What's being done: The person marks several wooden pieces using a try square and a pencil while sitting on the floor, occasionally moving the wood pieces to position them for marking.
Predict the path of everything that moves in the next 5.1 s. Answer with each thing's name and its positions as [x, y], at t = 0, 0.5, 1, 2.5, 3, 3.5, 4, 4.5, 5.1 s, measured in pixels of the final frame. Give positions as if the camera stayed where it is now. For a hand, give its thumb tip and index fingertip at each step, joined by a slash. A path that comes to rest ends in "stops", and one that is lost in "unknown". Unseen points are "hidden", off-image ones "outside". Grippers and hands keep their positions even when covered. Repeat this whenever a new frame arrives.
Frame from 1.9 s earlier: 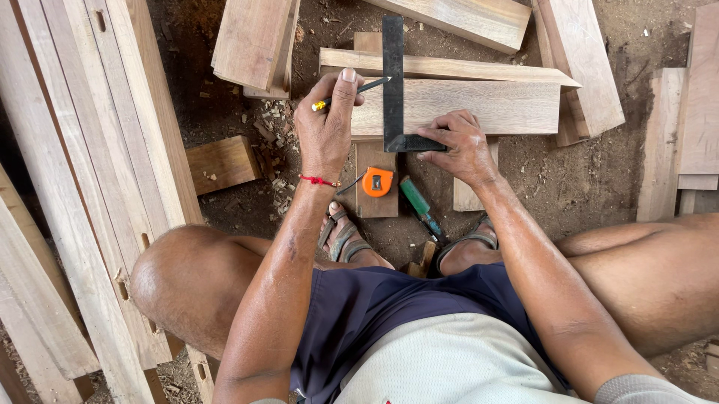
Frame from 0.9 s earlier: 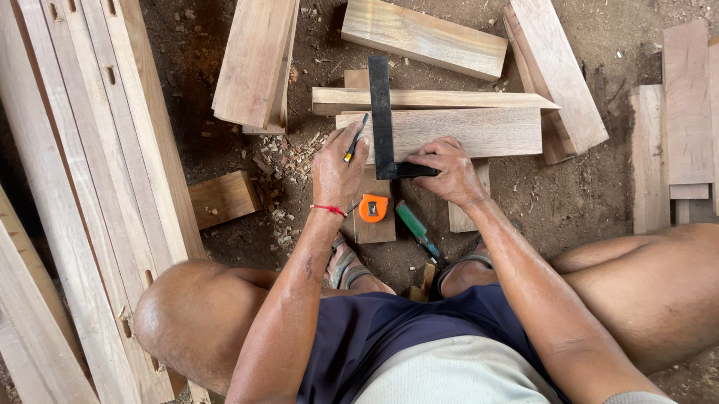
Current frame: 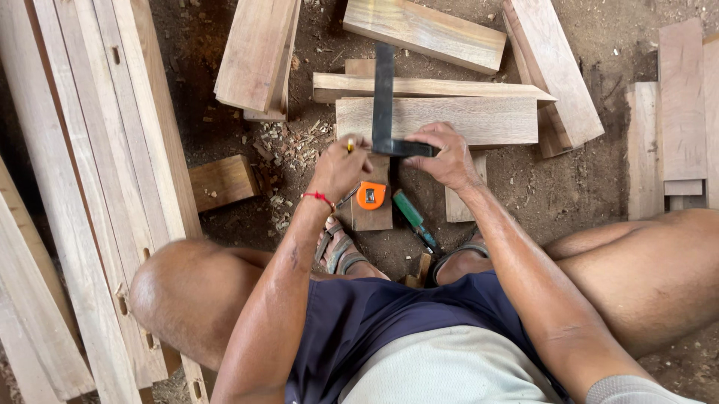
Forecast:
black try square: [383, 118] [281, 79] [203, 65] [355, 110] [369, 120] [362, 115] stops
dark pencil with yellow end: [351, 147] [258, 105] [244, 132] [341, 123] [272, 112] [271, 90] [295, 96] [324, 110] [338, 131]
wide pale wooden board: [438, 120] [421, 131] [417, 107] [410, 117] stops
left hand: [365, 146]/[369, 155] [290, 94]/[292, 104] [215, 70]/[222, 83] [354, 124]/[351, 134] [207, 80]/[266, 89] [239, 81]/[275, 85] [285, 91]/[298, 87] [324, 114]/[323, 98] [342, 131]/[342, 117]
right hand: [404, 166]/[406, 145] [392, 171]/[397, 91] [412, 146]/[422, 85] [375, 169]/[377, 139] [390, 176]/[393, 148] [386, 171]/[387, 143] stops

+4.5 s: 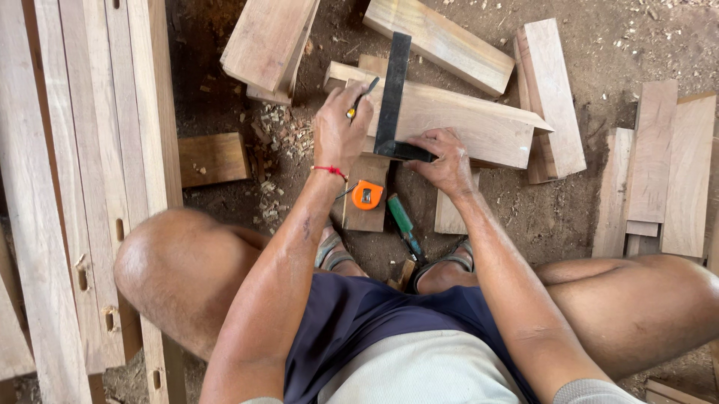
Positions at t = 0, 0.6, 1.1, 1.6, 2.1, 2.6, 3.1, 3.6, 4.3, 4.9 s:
black try square: [390, 110] [391, 110] [404, 104] [447, 97] [465, 117] [474, 122] [474, 120] [474, 117] [470, 116] [480, 125]
dark pencil with yellow end: [363, 98] [374, 121] [387, 146] [477, 183] [566, 219] [507, 197] [502, 193] [511, 188] [497, 168] [509, 146]
left hand: [364, 101]/[363, 86] [379, 121]/[379, 108] [410, 145]/[410, 164] [464, 163]/[467, 141] [431, 170]/[462, 150] [428, 168]/[467, 151] [427, 169]/[467, 151] [428, 167]/[466, 149] [425, 170]/[463, 149] [430, 175]/[469, 155]
right hand: [407, 169]/[410, 143] [407, 167]/[410, 141] [415, 154]/[420, 136] [468, 161]/[446, 166] [583, 200]/[560, 191] [517, 191]/[500, 189] [500, 187]/[494, 185] [505, 181]/[504, 171] [489, 162]/[497, 153] [497, 139]/[503, 129]

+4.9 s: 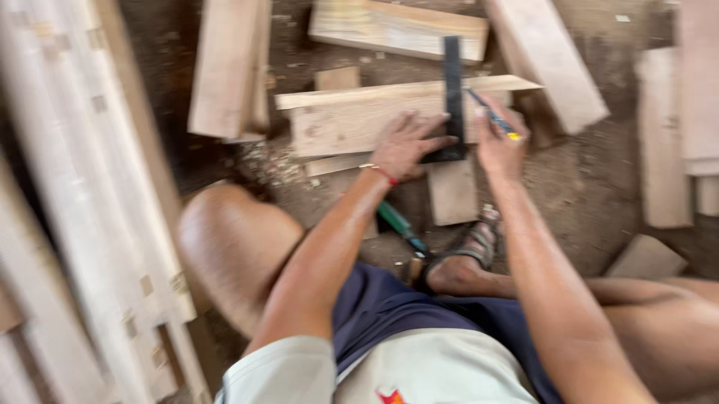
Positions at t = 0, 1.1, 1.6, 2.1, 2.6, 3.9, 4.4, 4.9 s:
black try square: [454, 103] [454, 86] outside [167, 58] [131, 96] [127, 106] hidden hidden
dark pencil with yellow end: [493, 116] [443, 160] [254, 116] [192, 142] [177, 138] [166, 133] hidden hidden
wide pale wooden board: [388, 125] [388, 125] [388, 125] [396, 106] [386, 129] [429, 151] [417, 116] [378, 116]
left hand: [419, 171]/[451, 139] [465, 138]/[443, 85] [233, 70]/[206, 26] [138, 110]/[146, 106] [118, 118]/[128, 114] [109, 124]/[120, 120] unknown
right hand: [476, 112]/[481, 99] [437, 178]/[447, 189] [375, 172]/[386, 128] [397, 147]/[381, 77] [385, 147]/[401, 86] [465, 127]/[421, 112] [437, 110]/[432, 95] [400, 110]/[391, 98]

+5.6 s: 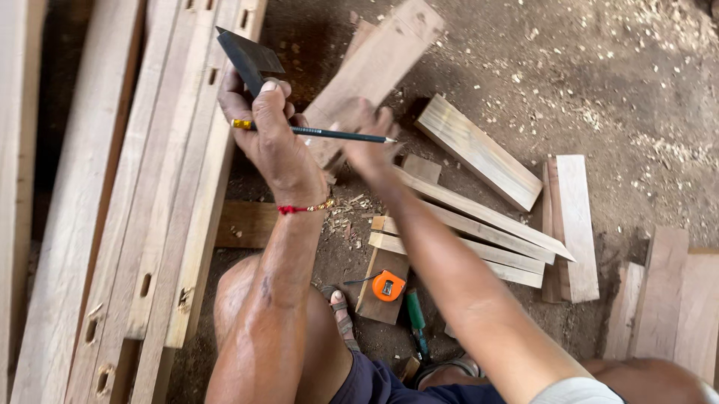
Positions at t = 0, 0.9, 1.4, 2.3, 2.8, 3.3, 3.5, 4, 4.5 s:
black try square: [249, 58] [322, 58] [340, 85] [323, 120] [325, 124] [334, 137] [333, 140] [352, 148] [321, 130]
dark pencil with yellow end: [316, 132] [353, 135] [366, 154] [344, 173] [344, 174] [341, 171] [341, 171] [348, 166] [331, 162]
yellowish wooden board: [483, 267] [499, 252] [481, 275] [466, 271] [456, 263] [453, 258] [452, 261] [439, 271] [435, 274]
light brown wooden board: [483, 251] [500, 239] [481, 258] [469, 257] [460, 249] [456, 244] [456, 245] [456, 238] [456, 238]
tan wooden board: [477, 230] [477, 230] [477, 230] [494, 255] [475, 244] [466, 234] [469, 226] stops
left hand: [271, 89]/[247, 61] [324, 88]/[314, 62] [342, 109]/[334, 82] [318, 137]/[316, 134] [316, 139]/[319, 135] [311, 135]/[316, 132] [310, 135]/[315, 134] [321, 124]/[328, 137] [308, 132]/[308, 125]
right hand: [334, 125]/[371, 102] [369, 236]/[367, 228] [427, 274]/[454, 239] [448, 278]/[479, 231] [444, 274]/[470, 223] [439, 271]/[471, 225] [437, 273]/[470, 241] [443, 298]/[446, 269] [438, 300]/[441, 266]

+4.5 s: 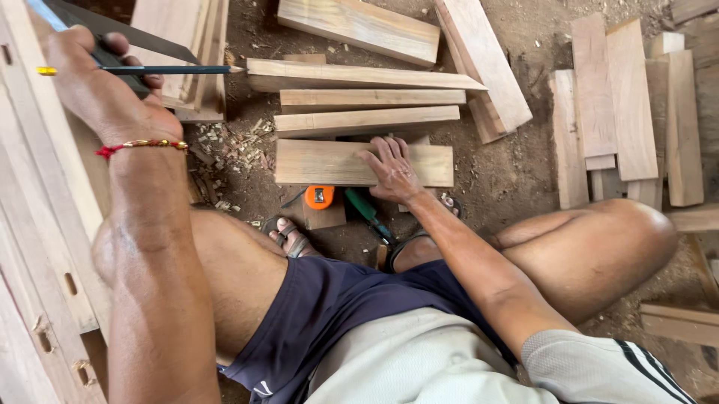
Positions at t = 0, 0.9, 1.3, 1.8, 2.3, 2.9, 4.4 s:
black try square: [99, 34] [271, 19] [352, 73] [335, 102] [316, 101] stops
dark pencil with yellow end: [142, 70] [272, 96] [314, 126] [271, 85] [205, 87] [222, 73] [270, 80]
yellowish wooden board: [364, 164] [375, 100] [370, 104] stops
left hand: [77, 39]/[82, 34] [263, 25]/[265, 25] [340, 95]/[327, 72] [254, 29]/[279, 44] [150, 49]/[217, 79] [205, 48]/[233, 67] [272, 71]/[274, 70]
right hand: [373, 186]/[356, 151] [354, 127]/[359, 92] [328, 132]/[337, 102] [351, 148]/[349, 131] [347, 152]/[344, 132] stops

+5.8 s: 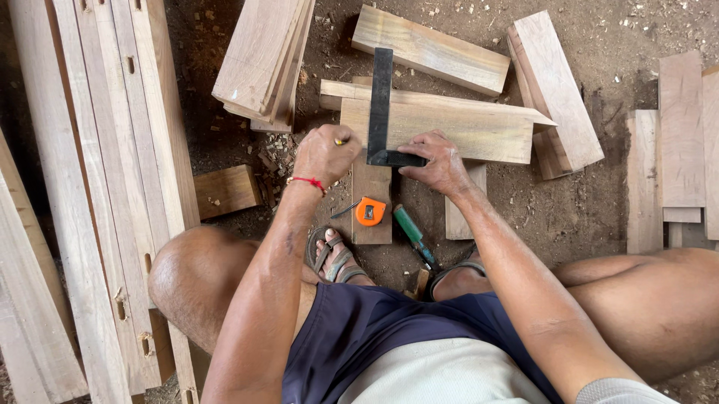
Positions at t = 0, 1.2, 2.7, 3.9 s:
black try square: [379, 121] [465, 128] [478, 128] [477, 131]
dark pencil with yellow end: [342, 141] [559, 221] [504, 209] [508, 195]
left hand: [355, 141]/[354, 144] [433, 175]/[462, 160] [439, 182]/[474, 163] [439, 179]/[473, 163]
right hand: [402, 174]/[400, 150] [561, 206]/[542, 197] [504, 204]/[500, 198] [502, 188]/[489, 197]

